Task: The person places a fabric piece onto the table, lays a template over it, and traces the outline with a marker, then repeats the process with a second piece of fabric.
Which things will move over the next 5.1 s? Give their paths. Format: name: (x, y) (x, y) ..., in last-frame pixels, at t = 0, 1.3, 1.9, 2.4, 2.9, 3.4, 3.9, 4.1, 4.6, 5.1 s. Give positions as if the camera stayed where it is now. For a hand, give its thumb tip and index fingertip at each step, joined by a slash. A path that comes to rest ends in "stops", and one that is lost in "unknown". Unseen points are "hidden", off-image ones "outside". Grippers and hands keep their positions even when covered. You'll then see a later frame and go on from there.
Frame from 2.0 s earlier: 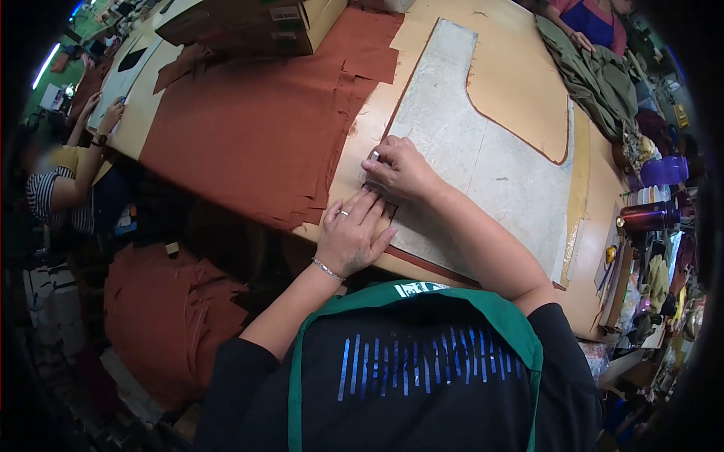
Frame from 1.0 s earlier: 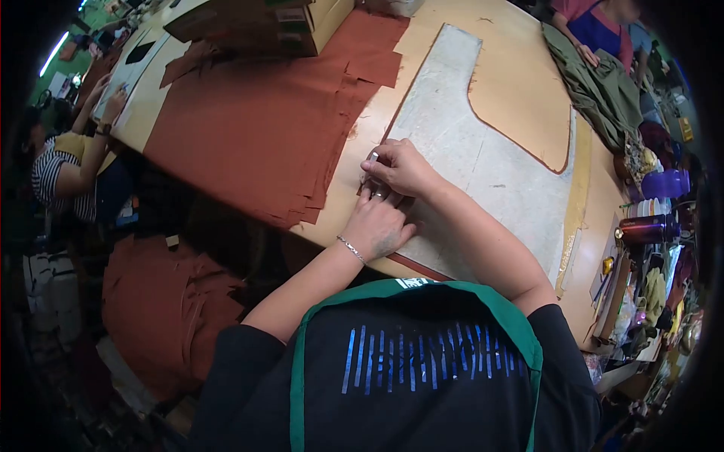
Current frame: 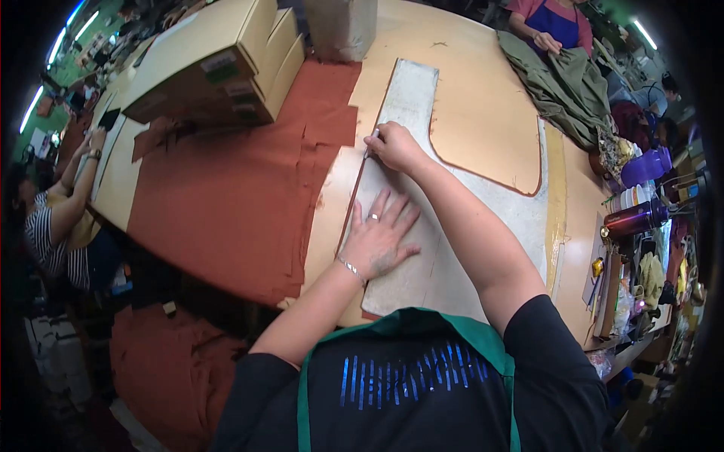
gray U-shaped template with yellow tape: (469, 220) (469, 220) (469, 220) (469, 220) (469, 220) (469, 220) (469, 220) (469, 220) (482, 240) (469, 244)
white marker pen: (372, 139) (414, 50) (443, 59) (447, 80) (448, 146) (449, 147) (533, 186) (570, 200) (565, 279) (563, 284)
left hand: (418, 249)/(413, 211) (428, 103)/(420, 84) (429, 102)/(421, 84) (426, 103)/(421, 86) (421, 101)/(419, 88) (450, 225)/(447, 192) (452, 226)/(450, 192) (451, 225)/(450, 192) (510, 196)/(512, 182) (513, 220)/(521, 209)
right hand: (365, 141)/(375, 140) (412, 45)/(413, 54) (439, 56)/(443, 60) (441, 80)/(445, 83) (443, 145)/(445, 147) (445, 152)/(448, 151) (532, 184)/(531, 184) (572, 199)/(567, 197) (560, 284)/(563, 282) (560, 285)/(561, 283)

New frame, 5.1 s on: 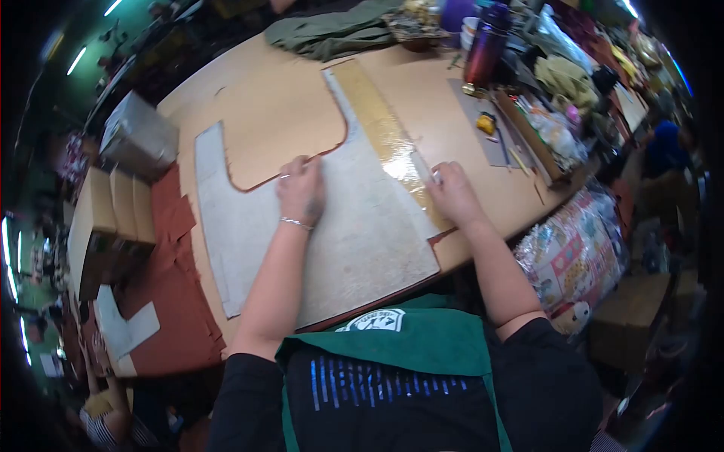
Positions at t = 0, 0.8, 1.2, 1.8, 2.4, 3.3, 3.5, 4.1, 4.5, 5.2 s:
white marker pen: (436, 175) (322, 142) (341, 100) (327, 57) (333, 59) (421, 125) (437, 134) (455, 176) (455, 228) (479, 189)
left hand: (319, 174)/(317, 160) (336, 188)/(330, 170) (336, 187)/(329, 168) (334, 183)/(330, 167) (351, 97)/(340, 80) (409, 199)/(403, 173) (397, 261)/(395, 236) unknown
right hand: (430, 179)/(435, 176) (313, 143)/(321, 147) (333, 101)/(343, 101) (320, 55)/(328, 61) (326, 56)/(333, 60) (419, 120)/(418, 129) (441, 122)/(432, 131) (451, 172)/(450, 173) (453, 224)/(451, 225) (473, 186)/(469, 183)

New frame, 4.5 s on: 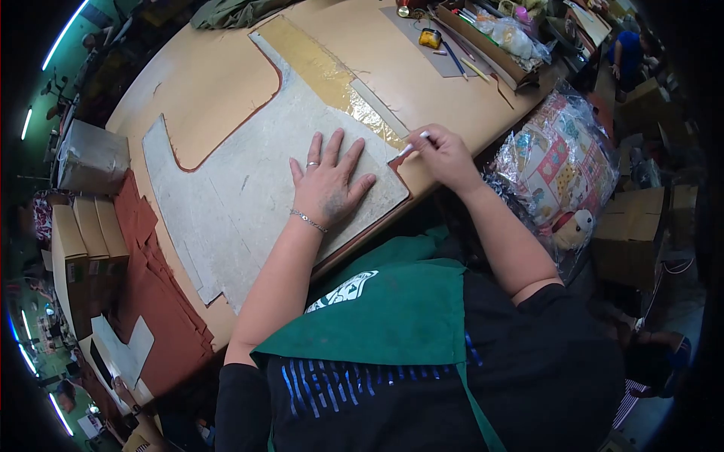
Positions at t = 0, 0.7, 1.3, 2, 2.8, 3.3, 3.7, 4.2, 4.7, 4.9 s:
gray U-shaped template with yellow tape: (271, 175) (271, 175) (277, 161) (295, 158) (308, 152) (305, 160) (299, 159) (295, 162) (296, 164) (303, 167)
white marker pen: (414, 142) (432, 96) (412, 91) hidden hidden hidden hidden hidden hidden hidden
rust-red fabric piece: (234, 133) (234, 133) (163, 218) (151, 244) outside outside stops
rust-red fabric piece: hidden hidden hidden hidden hidden hidden (150, 326) (153, 310) (158, 305) (151, 280)
right hand: (411, 138)/(410, 142) (423, 94)/(419, 93) (393, 106)/(400, 94) (398, 106)/(420, 93) (398, 102)/(421, 90) (397, 106)/(420, 94) stops

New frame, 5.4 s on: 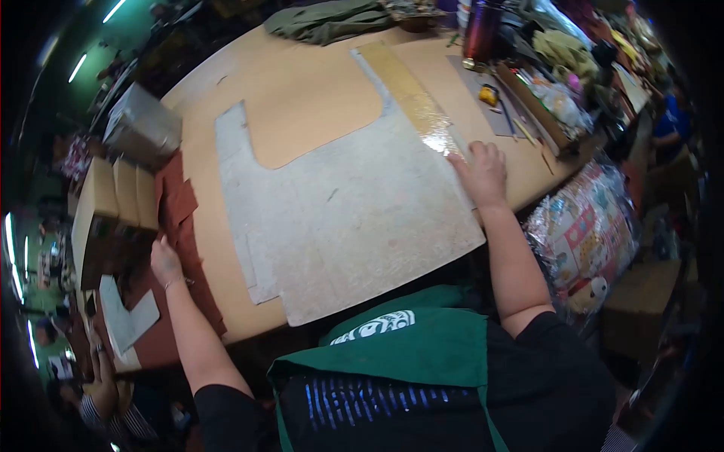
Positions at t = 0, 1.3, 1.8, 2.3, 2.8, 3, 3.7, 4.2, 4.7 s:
gray U-shaped template with yellow tape: (353, 194) (374, 55) stops
rust-red fabric piece: (170, 266) (335, 221) (262, 149) (240, 104) (326, 200) (325, 203) (327, 213) (329, 206) (334, 210)
left hand: (163, 237)/(162, 246) (252, 246)/(226, 247) (146, 157)/(156, 152) (127, 170)/(136, 160) (233, 247)/(225, 239) (241, 259)/(215, 235) (319, 255)/(292, 227) (235, 199)/(215, 197) (219, 151)/(207, 149)
right hand: (453, 159)/(472, 151) (465, 166)/(480, 151) (391, 37)/(391, 38) (400, 37)/(410, 28) (444, 155)/(453, 130) (444, 164)/(454, 138) (385, 104)/(396, 82) (385, 100)/(391, 75) (385, 98)/(381, 84)

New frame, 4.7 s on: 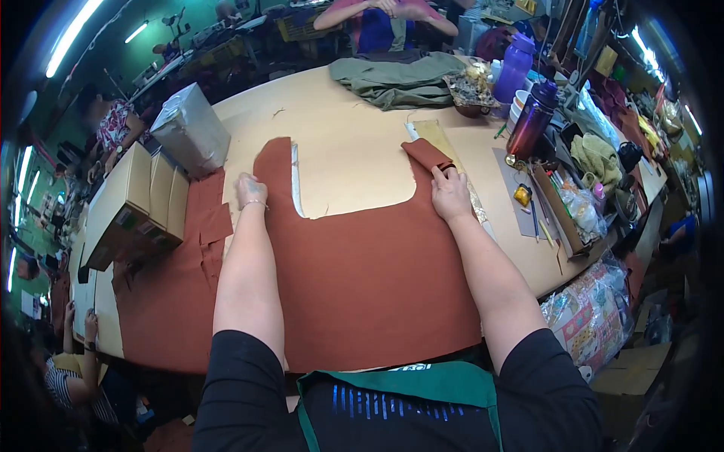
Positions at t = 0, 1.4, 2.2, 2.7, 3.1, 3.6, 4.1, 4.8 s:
gray U-shaped template with yellow tape: (433, 134) (477, 230) (508, 151) (520, 141) (539, 148) (542, 155) (517, 158) (527, 159)
white marker pen: hidden hidden (578, 194) (580, 196) (606, 201) (591, 239) (589, 245) hidden
rust-red fabric piece: (368, 277) (356, 273) (366, 238) (380, 260) (388, 277) (393, 253) (336, 210) (336, 210)
left hand: (265, 186)/(253, 179) (267, 286)/(247, 272) (414, 269)/(410, 231) (421, 338)/(417, 297) (413, 189)/(410, 179) (419, 155)/(395, 138) (339, 265)/(311, 238) (329, 258)/(302, 233)
right hand: (435, 183)/(435, 169) (480, 218)/(476, 216) (573, 181)/(572, 174) (575, 178)/(574, 171) (590, 197)/(589, 190) (585, 225)/(588, 216) (580, 229)/(583, 223) (656, 216)/(650, 200)

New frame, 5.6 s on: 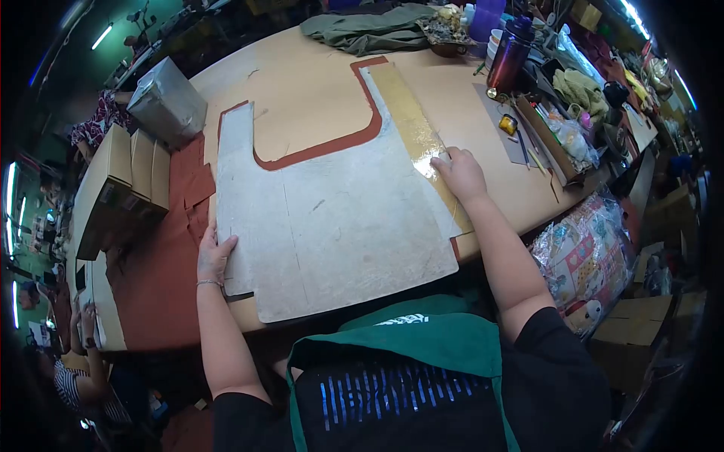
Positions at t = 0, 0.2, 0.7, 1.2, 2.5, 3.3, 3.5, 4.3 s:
gray U-shaped template with yellow tape: (337, 209) (337, 205) (340, 199) (339, 190) (317, 196) (317, 195) (307, 198) (307, 198)
white marker pen: hidden hidden hidden (475, 194) (469, 205) (458, 221) (353, 242) (228, 272)
left hand: (235, 239)/(223, 217) (239, 238)/(224, 217) (246, 306)/(226, 278) (237, 280)/(224, 264) (232, 277)/(227, 268) (234, 265)/(217, 245) (233, 263)/(217, 241) unknown
right hand: (434, 162)/(448, 154) (430, 153)/(443, 146) (470, 223)/(470, 197) (464, 204)/(471, 186) (460, 209)/(463, 196) (465, 197)/(444, 202) (348, 243)/(343, 245) (227, 279)/(231, 274)

